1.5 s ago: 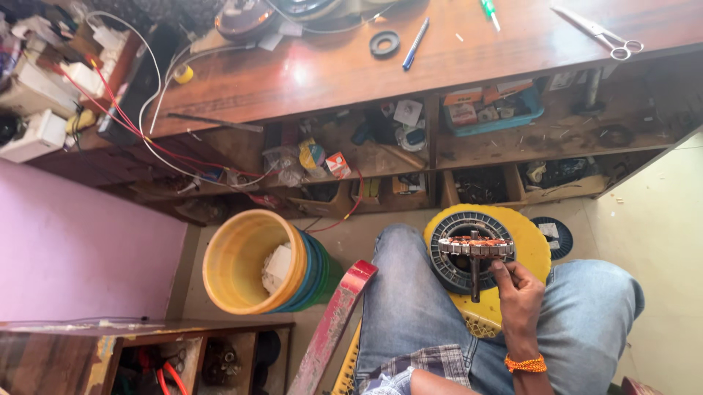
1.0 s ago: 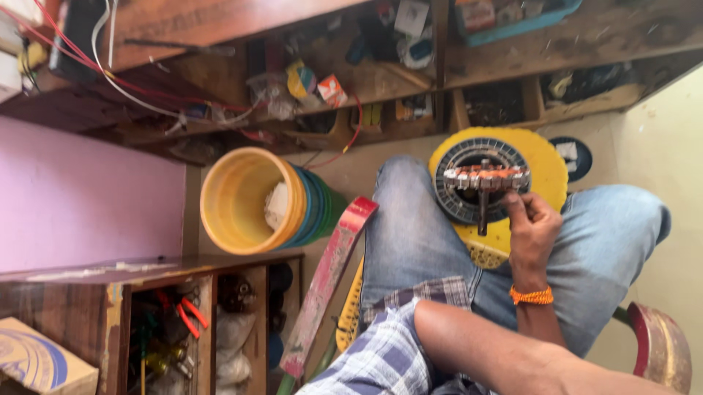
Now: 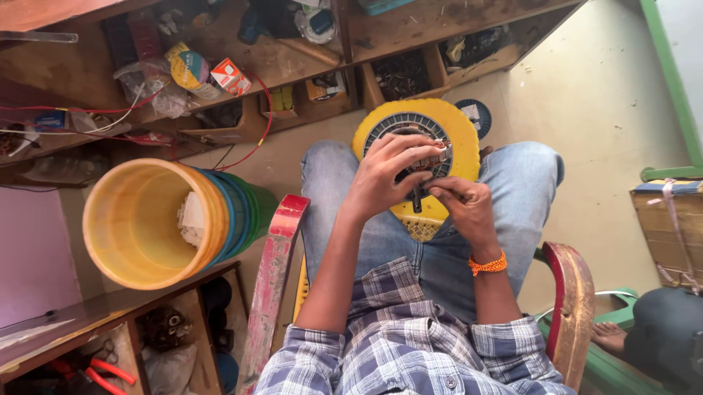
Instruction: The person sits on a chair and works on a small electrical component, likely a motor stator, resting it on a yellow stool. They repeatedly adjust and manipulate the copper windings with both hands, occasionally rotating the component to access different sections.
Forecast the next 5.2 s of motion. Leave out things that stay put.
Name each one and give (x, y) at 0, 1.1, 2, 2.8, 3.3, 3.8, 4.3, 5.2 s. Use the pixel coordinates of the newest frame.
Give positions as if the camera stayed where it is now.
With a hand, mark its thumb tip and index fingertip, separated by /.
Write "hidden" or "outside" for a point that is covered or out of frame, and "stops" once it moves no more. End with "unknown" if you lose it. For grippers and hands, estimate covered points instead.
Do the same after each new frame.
motor stator with copper windings and shaft: (420, 160) (421, 165) (429, 163) (449, 167) (454, 173) (433, 155) (416, 153) (409, 162)
left hand: (429, 177)/(435, 146) (430, 174)/(423, 149) (433, 171)/(428, 152) (457, 146)/(443, 123) (456, 161)/(444, 99) (424, 147)/(418, 86) (422, 169)/(425, 134) (425, 161)/(400, 130)
right hand: (432, 191)/(429, 186) (438, 142)/(441, 138) (421, 131)/(428, 126) (455, 129)/(462, 125) (480, 156)/(488, 151) (438, 179)/(441, 178) (434, 182)/(431, 180) (422, 139)/(426, 135)

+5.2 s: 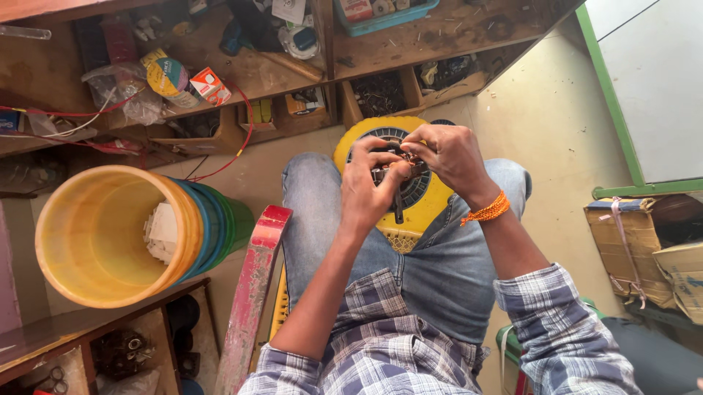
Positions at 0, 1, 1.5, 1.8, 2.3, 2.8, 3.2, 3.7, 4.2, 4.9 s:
motor stator with copper windings and shaft: (393, 168) (417, 163) (429, 174) (422, 170) (391, 174) (403, 177) (404, 175) (409, 187) (414, 182) (404, 181)
left hand: (409, 168)/(384, 136) (403, 160)/(405, 102) (417, 169)/(435, 138) (431, 187)/(435, 151) (393, 186)/(389, 163) (406, 189)/(402, 168) (420, 174)/(402, 152) (414, 176)/(408, 113) (410, 175)/(414, 139) (417, 190)/(411, 166)
right hand: (406, 145)/(410, 141) (415, 185)/(418, 186) (416, 214)/(414, 211) (429, 210)/(427, 205) (412, 177)/(414, 173) (418, 161)/(420, 156) (411, 149)/(418, 146) (423, 178)/(430, 176) (421, 206)/(424, 211) (421, 160)/(424, 158)

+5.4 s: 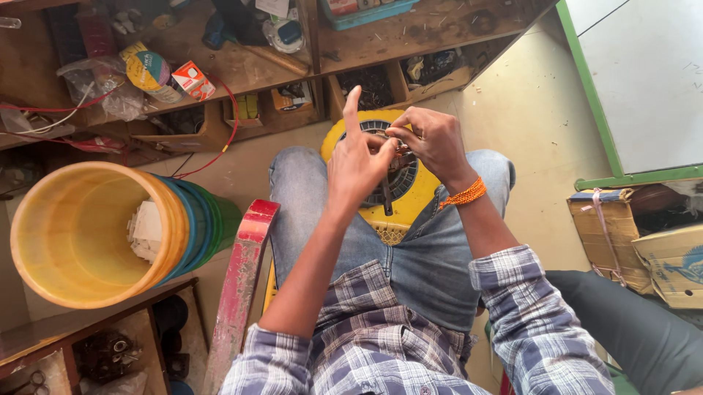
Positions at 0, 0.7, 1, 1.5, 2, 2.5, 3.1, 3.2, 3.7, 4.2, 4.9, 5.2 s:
motor stator with copper windings and shaft: (390, 157) (393, 168) (394, 161) (392, 163) (401, 168) (400, 165) (399, 157) (401, 156) (405, 160) (419, 165) (403, 162) (404, 160)
left hand: (391, 149)/(352, 96) (398, 153)/(388, 87) (389, 153)/(381, 91) (388, 153)/(388, 112) (398, 166)/(397, 134) (408, 177)/(401, 152) (401, 169)/(398, 141) (404, 169)/(403, 145) (408, 170)/(409, 149) (417, 175)/(417, 156) (406, 171)/(402, 150) (408, 170)/(402, 149)
right hand: (390, 130)/(399, 127) (414, 148)/(420, 147) (406, 169)/(411, 165) (401, 177)/(405, 176) (407, 200)/(401, 199) (437, 199)/(434, 195) (424, 184)/(418, 185) (427, 186)/(423, 187) (421, 188)/(418, 186) (440, 189)/(437, 185) (420, 135)/(422, 132) (409, 122)/(411, 119)

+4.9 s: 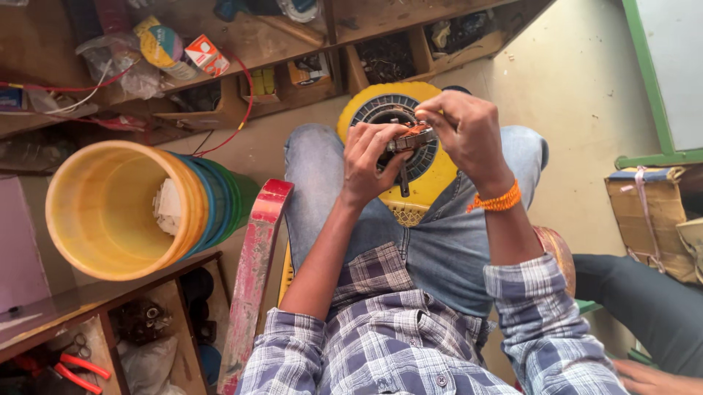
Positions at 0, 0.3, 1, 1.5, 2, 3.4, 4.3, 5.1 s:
motor stator with copper windings and shaft: (404, 142) (405, 139) (417, 135) (413, 137) (418, 137) (401, 142) (394, 140) (383, 138)
left hand: (408, 151)/(402, 128) (410, 150)/(402, 127) (419, 143)/(407, 125) (420, 146)/(402, 130) (416, 124)/(405, 119) (389, 137)/(388, 87) (401, 155)/(396, 124) (399, 146)/(389, 122)
right hand: (422, 112)/(424, 108) (412, 97)/(414, 94) (435, 85)/(442, 80) (408, 91)/(418, 85) (412, 97)/(420, 92) (395, 178)/(397, 180) (436, 153)/(437, 149) (391, 109)/(395, 106)

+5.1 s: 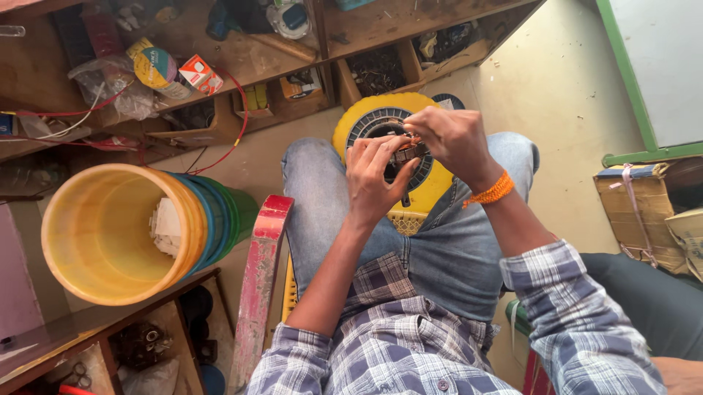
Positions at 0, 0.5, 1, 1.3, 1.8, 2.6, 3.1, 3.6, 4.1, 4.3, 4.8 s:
motor stator with copper windings and shaft: (400, 154) (413, 155) (424, 156) (421, 158) (430, 152) (416, 167) (416, 169) (421, 168) (423, 164) stops
left hand: (415, 161)/(406, 138) (423, 136)/(401, 76) (413, 154)/(413, 93) (413, 154)/(424, 109) (439, 165)/(432, 135) (431, 174)/(422, 152) (430, 167)/(412, 136) (422, 154)/(404, 93) (411, 155)/(410, 112) (417, 159)/(416, 122) (433, 171)/(424, 148)
right hand: (408, 126)/(412, 122) (417, 122)/(426, 121) (420, 172)/(428, 173) (437, 180)/(438, 182) (462, 150)/(468, 147) (426, 145)/(436, 144) (415, 135)/(427, 132) (429, 145)/(438, 144) (424, 190)/(426, 195) (438, 188)/(439, 193) (468, 153)/(470, 150)

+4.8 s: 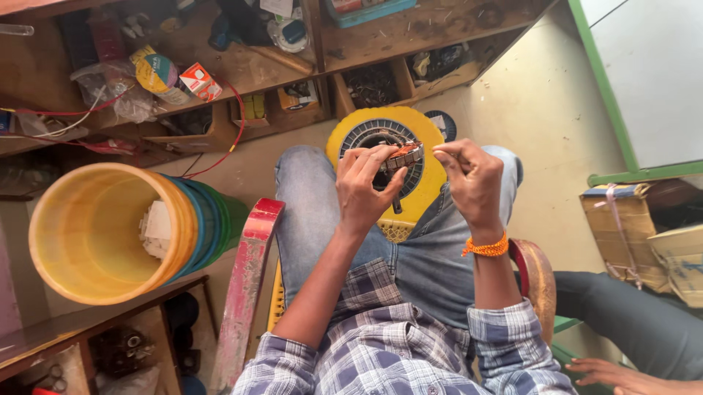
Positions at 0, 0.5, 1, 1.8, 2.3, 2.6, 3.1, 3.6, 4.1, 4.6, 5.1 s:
left hand: (403, 169)/(394, 147) (400, 171)/(390, 149) (407, 142)/(381, 82) (391, 154)/(390, 104) (410, 162)/(401, 140) (407, 167)/(397, 145) (400, 145)/(374, 111) (393, 155)/(383, 92) (394, 152)/(399, 111) (405, 164)/(401, 138) (400, 159)/(386, 128)
right hand: (437, 153)/(439, 150) (396, 132)/(400, 128) (401, 131)/(410, 128) (410, 181)/(415, 188) (443, 148)/(445, 145) (409, 138)/(412, 134) (394, 128)/(402, 125) (406, 155)/(414, 154) (411, 184)/(412, 188) (435, 149)/(437, 147) (396, 131)/(403, 128)

